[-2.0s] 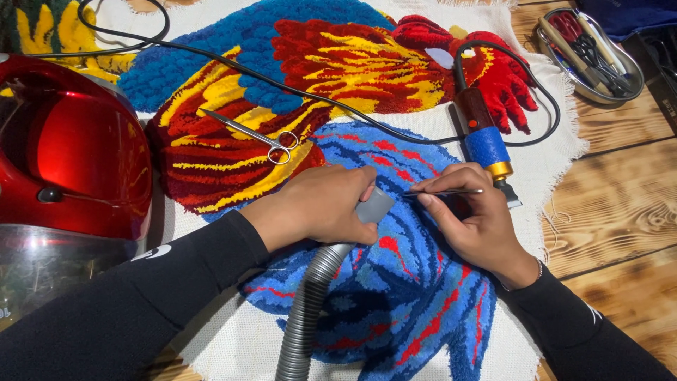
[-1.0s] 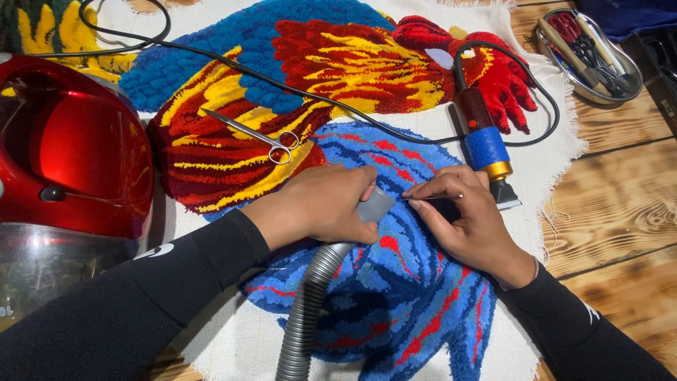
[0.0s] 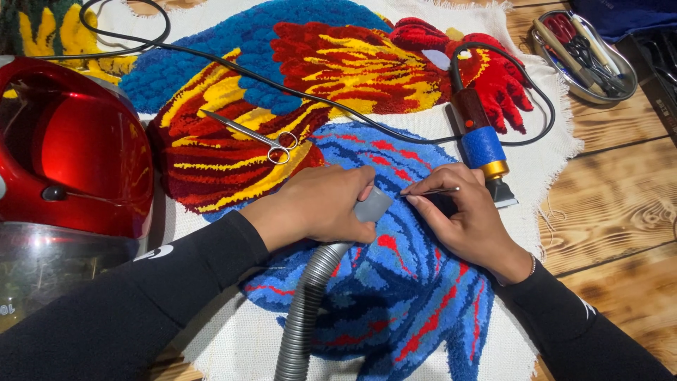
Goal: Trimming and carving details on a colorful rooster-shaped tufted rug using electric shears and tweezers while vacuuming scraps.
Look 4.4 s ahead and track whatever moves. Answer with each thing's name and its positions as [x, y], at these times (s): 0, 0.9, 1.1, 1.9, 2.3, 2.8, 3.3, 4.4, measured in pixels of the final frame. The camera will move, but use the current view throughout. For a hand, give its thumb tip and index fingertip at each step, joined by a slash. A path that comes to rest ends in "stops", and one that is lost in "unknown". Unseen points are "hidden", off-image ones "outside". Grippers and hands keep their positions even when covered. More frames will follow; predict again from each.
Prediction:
grey vacuum hose with nozzle: [318, 270] [322, 287] [321, 291] [319, 298] stops
left hand: [370, 235]/[355, 201] [375, 236]/[375, 218] [375, 237]/[378, 219] [373, 250]/[380, 213] [372, 250]/[379, 215] stops

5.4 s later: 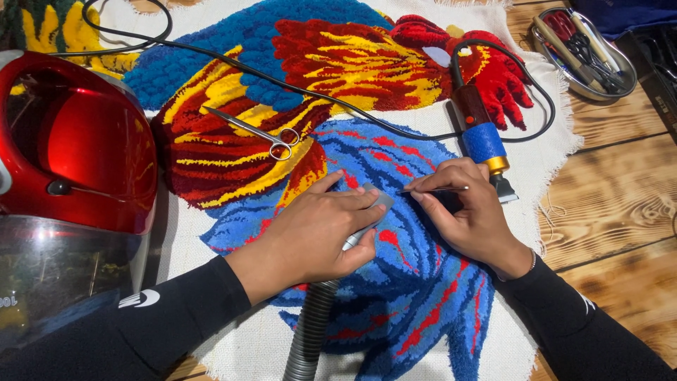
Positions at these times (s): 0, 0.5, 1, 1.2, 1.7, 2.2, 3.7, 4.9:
grey vacuum hose with nozzle: [322, 290] [324, 288] [333, 290] [334, 287] [330, 287] [331, 287] [331, 287] [351, 287]
metal tweezers: [434, 189] [431, 188] [438, 184] [432, 189] [428, 192] [427, 192] [433, 186] [460, 167]
left hand: [369, 239]/[379, 210] [379, 238]/[381, 214] [405, 238]/[378, 209] [402, 238]/[382, 203] [399, 235]/[381, 206] [398, 234]/[383, 202] [392, 229]/[370, 197] [399, 246]/[383, 207]
right hand: [416, 199]/[416, 191] [415, 199]/[420, 191] [420, 193]/[423, 185] [414, 201]/[419, 189] [413, 204]/[416, 192] [412, 206]/[417, 195] [415, 196]/[421, 187] [438, 170]/[448, 160]

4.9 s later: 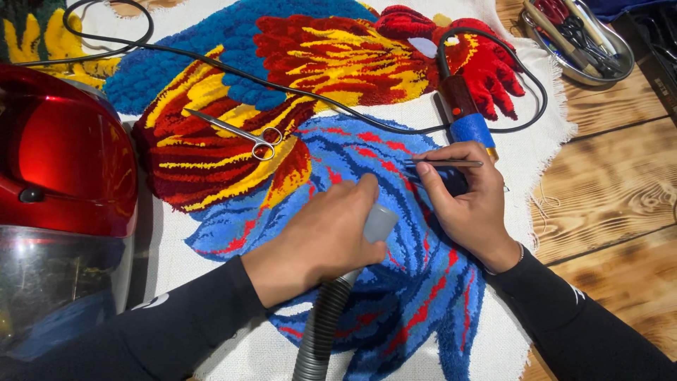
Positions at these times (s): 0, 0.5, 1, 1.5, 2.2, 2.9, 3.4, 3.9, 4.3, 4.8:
grey vacuum hose with nozzle: [335, 290] [353, 285] stops
metal tweezers: [444, 163] [442, 166] [420, 181] [414, 182] [413, 185] [411, 187] [419, 184] [409, 187] [412, 187] [420, 183]
left hand: [383, 247]/[367, 207] [386, 182]/[369, 140] [373, 188]/[362, 129] [376, 194]/[364, 132] [371, 193]/[362, 131] [371, 193]/[362, 132] [371, 193]/[362, 132] [371, 193]/[362, 132] [372, 188]/[362, 131] [375, 188]/[363, 131]
right hand: [422, 168]/[431, 157] [419, 171]/[429, 160] [401, 192]/[407, 183] [397, 194]/[402, 183] [397, 196]/[400, 185] [395, 199]/[399, 190] [399, 193]/[402, 184] [393, 199]/[397, 189] [396, 198]/[399, 188] [400, 192]/[402, 182]

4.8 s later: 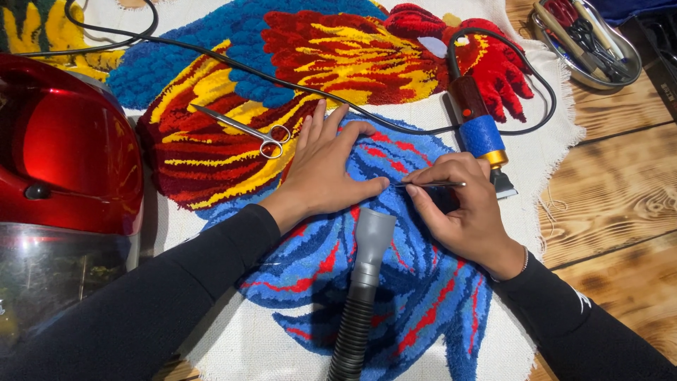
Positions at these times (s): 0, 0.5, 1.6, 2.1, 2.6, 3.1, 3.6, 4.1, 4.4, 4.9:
metal tweezers: [431, 184] [442, 174] [421, 186] [424, 186] [421, 187] [419, 189] [426, 188] [418, 187] stops
left hand: [383, 188]/[372, 130] [386, 194]/[386, 175] [382, 196]/[386, 171] [379, 197]/[388, 187] stops
right hand: [410, 192]/[413, 182] [419, 179]/[425, 169] [403, 199]/[408, 187] [407, 199]/[412, 188] [404, 198]/[408, 187] [402, 201]/[404, 189] [408, 195]/[412, 186] [401, 199]/[405, 188] [404, 193]/[409, 183] [401, 200]/[405, 189]

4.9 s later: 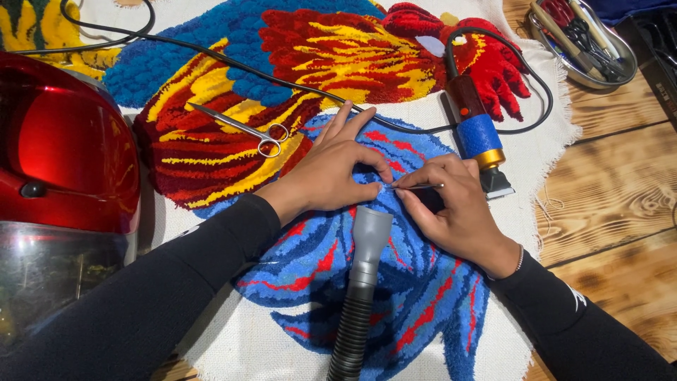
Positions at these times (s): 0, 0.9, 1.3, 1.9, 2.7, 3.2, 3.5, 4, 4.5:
grey vacuum hose with nozzle: [361, 286] [361, 286] [361, 286] [361, 286] [361, 286] [361, 286] [343, 258] [334, 264] [332, 274]
metal tweezers: [417, 186] [417, 184] [422, 183] [419, 186] [429, 188] [455, 172] [464, 167] [463, 163] [466, 154]
left hand: [376, 195]/[387, 182] [374, 196]/[385, 181] [373, 196]/[386, 181] [374, 196]/[386, 181] [373, 196]/[385, 181] [397, 248]/[352, 205] [382, 206]/[362, 160] [378, 211]/[356, 171] [376, 215]/[359, 176]
right hand: [400, 198]/[404, 188] [399, 193]/[405, 182] [405, 193]/[408, 181] [401, 197]/[406, 184] [409, 196]/[412, 187] [427, 173]/[441, 164] [436, 168]/[449, 159] [435, 166]/[446, 155] [441, 159]/[447, 144]

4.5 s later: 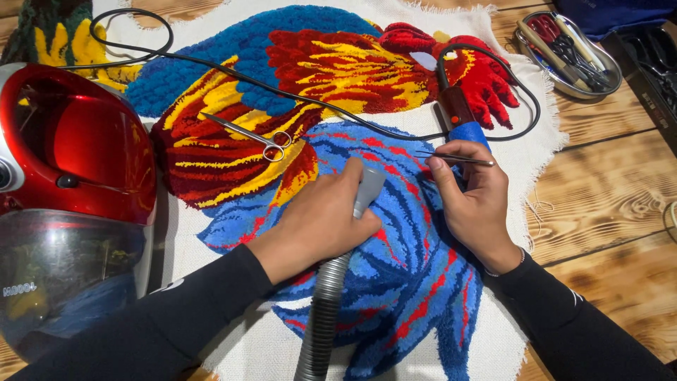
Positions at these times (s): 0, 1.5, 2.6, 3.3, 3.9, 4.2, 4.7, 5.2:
grey vacuum hose with nozzle: [332, 272] [365, 295] stops
metal tweezers: [456, 159] [437, 196] [449, 189] [453, 188] [471, 189] [458, 206] [480, 187] [462, 205]
left hand: [372, 215]/[357, 179] [383, 208]/[363, 184] [397, 195]/[378, 132] [398, 200]/[383, 113] [423, 199]/[421, 111] [417, 205]/[422, 119] [421, 199]/[426, 124] [422, 198]/[424, 131]
right hand: [432, 163]/[438, 150] [420, 208]/[423, 191] [430, 197]/[434, 185] [435, 195]/[441, 183] [449, 194]/[456, 182] [436, 221]/[439, 206] [458, 195]/[463, 182] [441, 214]/[444, 204]

